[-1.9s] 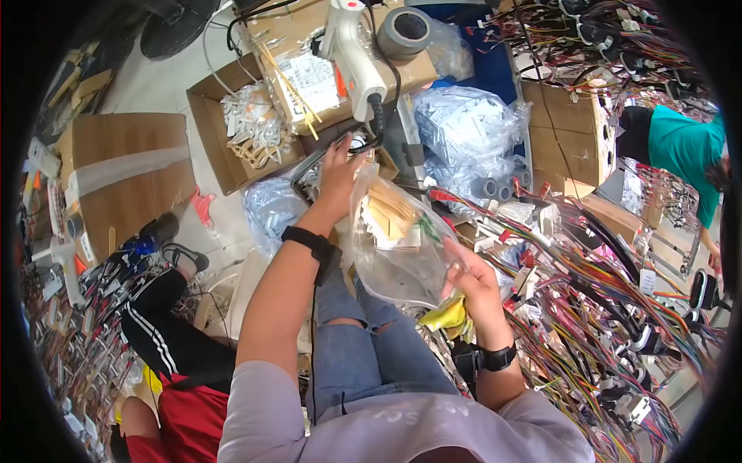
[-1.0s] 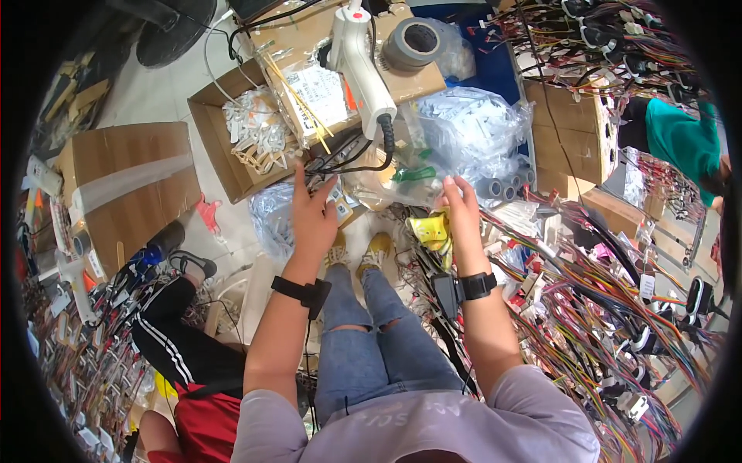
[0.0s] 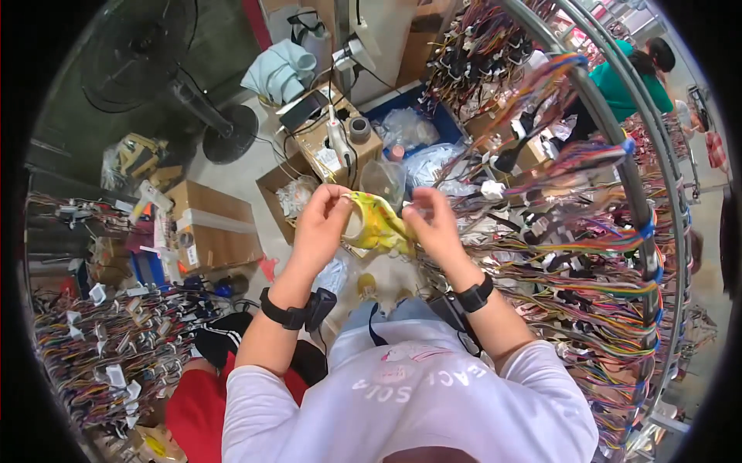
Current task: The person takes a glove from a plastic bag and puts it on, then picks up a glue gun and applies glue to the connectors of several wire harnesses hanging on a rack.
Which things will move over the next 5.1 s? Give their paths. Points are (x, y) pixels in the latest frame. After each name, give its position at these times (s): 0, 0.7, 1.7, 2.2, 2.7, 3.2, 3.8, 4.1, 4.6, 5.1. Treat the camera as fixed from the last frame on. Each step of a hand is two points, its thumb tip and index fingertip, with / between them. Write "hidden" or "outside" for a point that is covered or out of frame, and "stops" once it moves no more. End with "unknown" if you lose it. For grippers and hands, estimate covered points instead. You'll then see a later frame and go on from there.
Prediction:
yellow floral glove: (376, 223) (440, 270) (406, 257) (387, 242) (363, 257) (357, 230) (382, 244) (368, 245) (403, 256) (397, 258)
left hand: (347, 199)/(350, 195) (420, 276)/(421, 270) (409, 263)/(416, 243) (369, 234)/(384, 222) (349, 222)/(360, 213) (381, 210)/(363, 185) (406, 259)/(408, 236) (385, 217)/(388, 212) (389, 212)/(422, 199) (415, 226)/(404, 193)
right hand: (407, 212)/(419, 191) (416, 234)/(411, 232) (416, 282)/(422, 283) (398, 305)/(405, 304) (391, 310)/(397, 307) (389, 288)/(400, 284) (386, 279)/(388, 280) (401, 278)/(402, 284) (401, 300)/(400, 304) (409, 307)/(418, 298)

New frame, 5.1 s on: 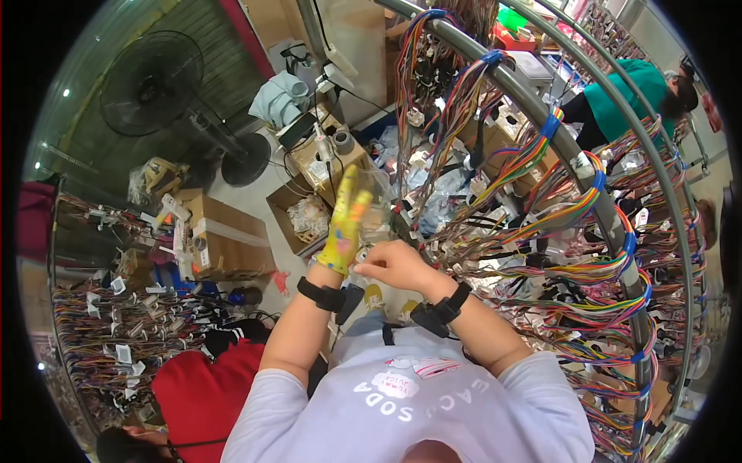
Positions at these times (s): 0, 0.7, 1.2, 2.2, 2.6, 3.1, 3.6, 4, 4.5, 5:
yellow floral glove: (344, 226) (322, 193) (324, 178) (332, 250) (375, 174) (374, 172) (361, 202) (340, 195) (284, 169) (313, 208)
white hot glue gun: (323, 147) (323, 147) (318, 144) (434, 253) (488, 295) (480, 202) (544, 157) (658, 269) (657, 410) outside
left hand: (353, 193)/(350, 172) (330, 171)/(326, 177) (332, 158)/(342, 167) (351, 223)/(350, 211) (398, 145)/(407, 139) (396, 152)/(407, 145) (376, 177)/(389, 184) (350, 168)/(362, 172) (291, 145)/(296, 146) (333, 194)/(335, 197)
right hand: (358, 273)/(371, 267) (356, 215)/(357, 222) (371, 196)/(371, 201) (412, 290)/(413, 254) (456, 315)/(462, 283) (443, 261)/(456, 222) (487, 268)/(505, 202) (571, 334)/(602, 268) unknown

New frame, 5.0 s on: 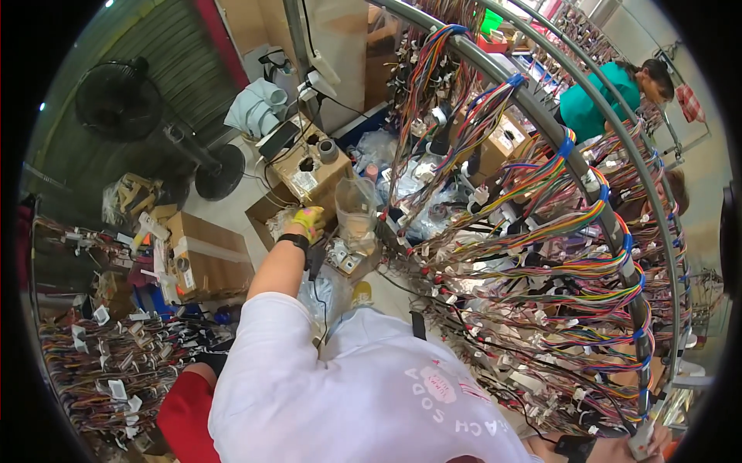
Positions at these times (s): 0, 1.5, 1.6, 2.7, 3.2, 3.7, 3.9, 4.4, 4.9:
yellow floral glove: (305, 222) (396, 180) (398, 179) (381, 126) (374, 105) (365, 87) (364, 82) (365, 93) (346, 93)
white hot glue gun: (652, 428) (494, 278) (493, 276) (478, 238) (472, 217) (483, 218) (479, 224) (467, 218) (457, 223)
multicolored wire harness with blue tape: (423, 79) (423, 79) (423, 79) (421, 72) (422, 64) (423, 54) (428, 50) (422, 59) (426, 56)
left hand: (325, 207)/(327, 210) (412, 150)/(422, 147) (411, 147)/(423, 143) (415, 101)/(408, 91) (408, 93)/(412, 67) (417, 75)/(413, 67) (415, 72)/(414, 60) (385, 75)/(402, 70) (379, 91)/(394, 78)

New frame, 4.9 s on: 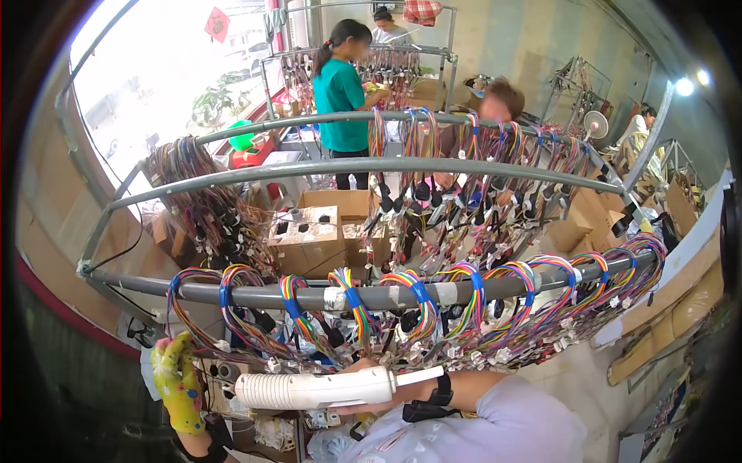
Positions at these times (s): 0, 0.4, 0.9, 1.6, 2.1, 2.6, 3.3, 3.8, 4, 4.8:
yellow floral glove: (177, 382) (203, 409) (227, 433) (251, 431) (240, 407) (246, 404) (243, 406) (244, 407) (244, 412) (255, 395)
white hot glue gun: (315, 389) (316, 388) (293, 392) (283, 395) (264, 378) (279, 377) (272, 383) (278, 389) (273, 388) (327, 380)
multicolored wire harness with blue tape: (181, 313) (181, 312) (177, 322) (179, 317) (208, 307) (221, 307) (225, 305) (214, 306) (196, 308) (226, 302)
left hand: (190, 358)/(186, 341) (198, 377)/(188, 367) (204, 398)/(209, 389) (245, 402)/(240, 385) (242, 380)/(239, 364) (253, 373)/(241, 359) (250, 374)/(236, 365) (251, 372)/(245, 365) (257, 367)/(253, 358) (257, 370)/(247, 361)
right hand: (337, 412)/(327, 401) (342, 415)/(331, 402) (332, 412)/(309, 391) (338, 412)/(316, 398) (298, 412)/(278, 396) (303, 407)/(286, 385) (293, 414)/(276, 397) (303, 402)/(286, 390) (307, 409)/(284, 387) (338, 398)/(320, 379)

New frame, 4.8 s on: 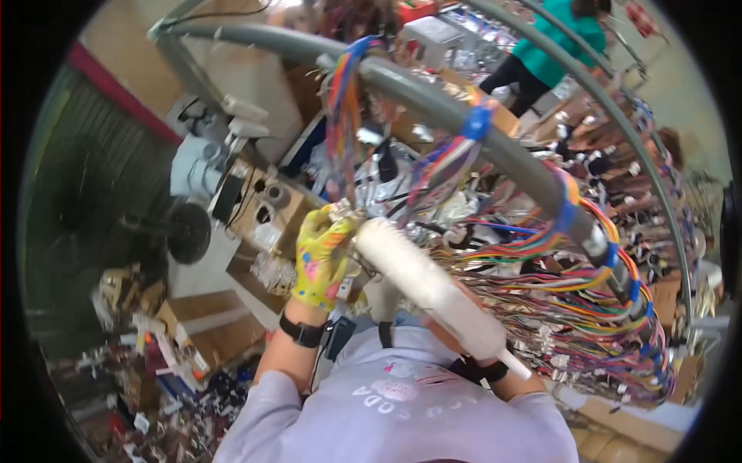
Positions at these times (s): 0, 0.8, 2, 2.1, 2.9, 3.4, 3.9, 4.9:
white hot glue gun: (429, 287) (399, 287) (398, 279) stops
multicolored wire harness with blue tape: (342, 125) (313, 139) (300, 128) (300, 129) (294, 129) (295, 130) (297, 128) (301, 128)
left hand: (344, 228)/(336, 209) (341, 234)/(329, 218) (336, 235)/(326, 213) (336, 235)/(327, 213) (328, 227)/(320, 208) (328, 229)/(322, 208) (326, 232)/(319, 209) (324, 232)/(314, 210)
right hand: (426, 313)/(422, 282) (421, 300)/(401, 284) (406, 319)/(409, 279) (405, 321)/(408, 278) (418, 309)/(408, 271) (417, 310)/(412, 268) (412, 315)/(409, 276) (406, 318)/(405, 280)

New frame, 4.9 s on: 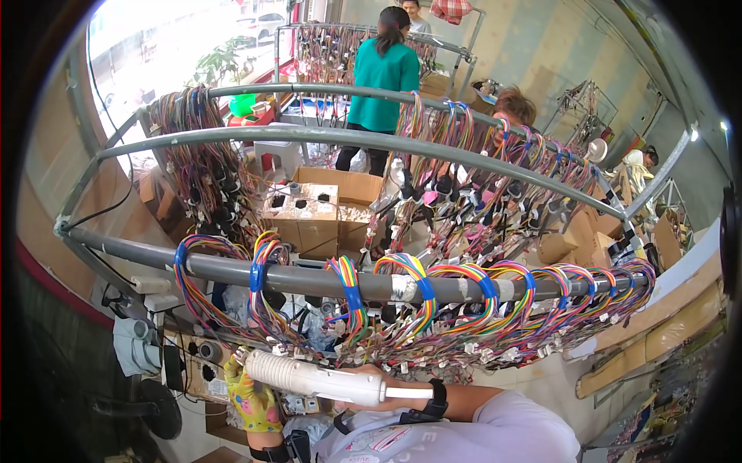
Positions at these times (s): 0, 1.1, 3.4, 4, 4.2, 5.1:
white hot glue gun: (314, 379) (341, 377) (341, 373) stops
multicolored wire harness with blue tape: (194, 295) (226, 291) (228, 301) stops
right hand: (341, 406)/(322, 379) (353, 409)/(336, 385) (348, 400)/(338, 389) (349, 397)/(337, 385) (348, 400)/(336, 388) (350, 398)/(339, 383)

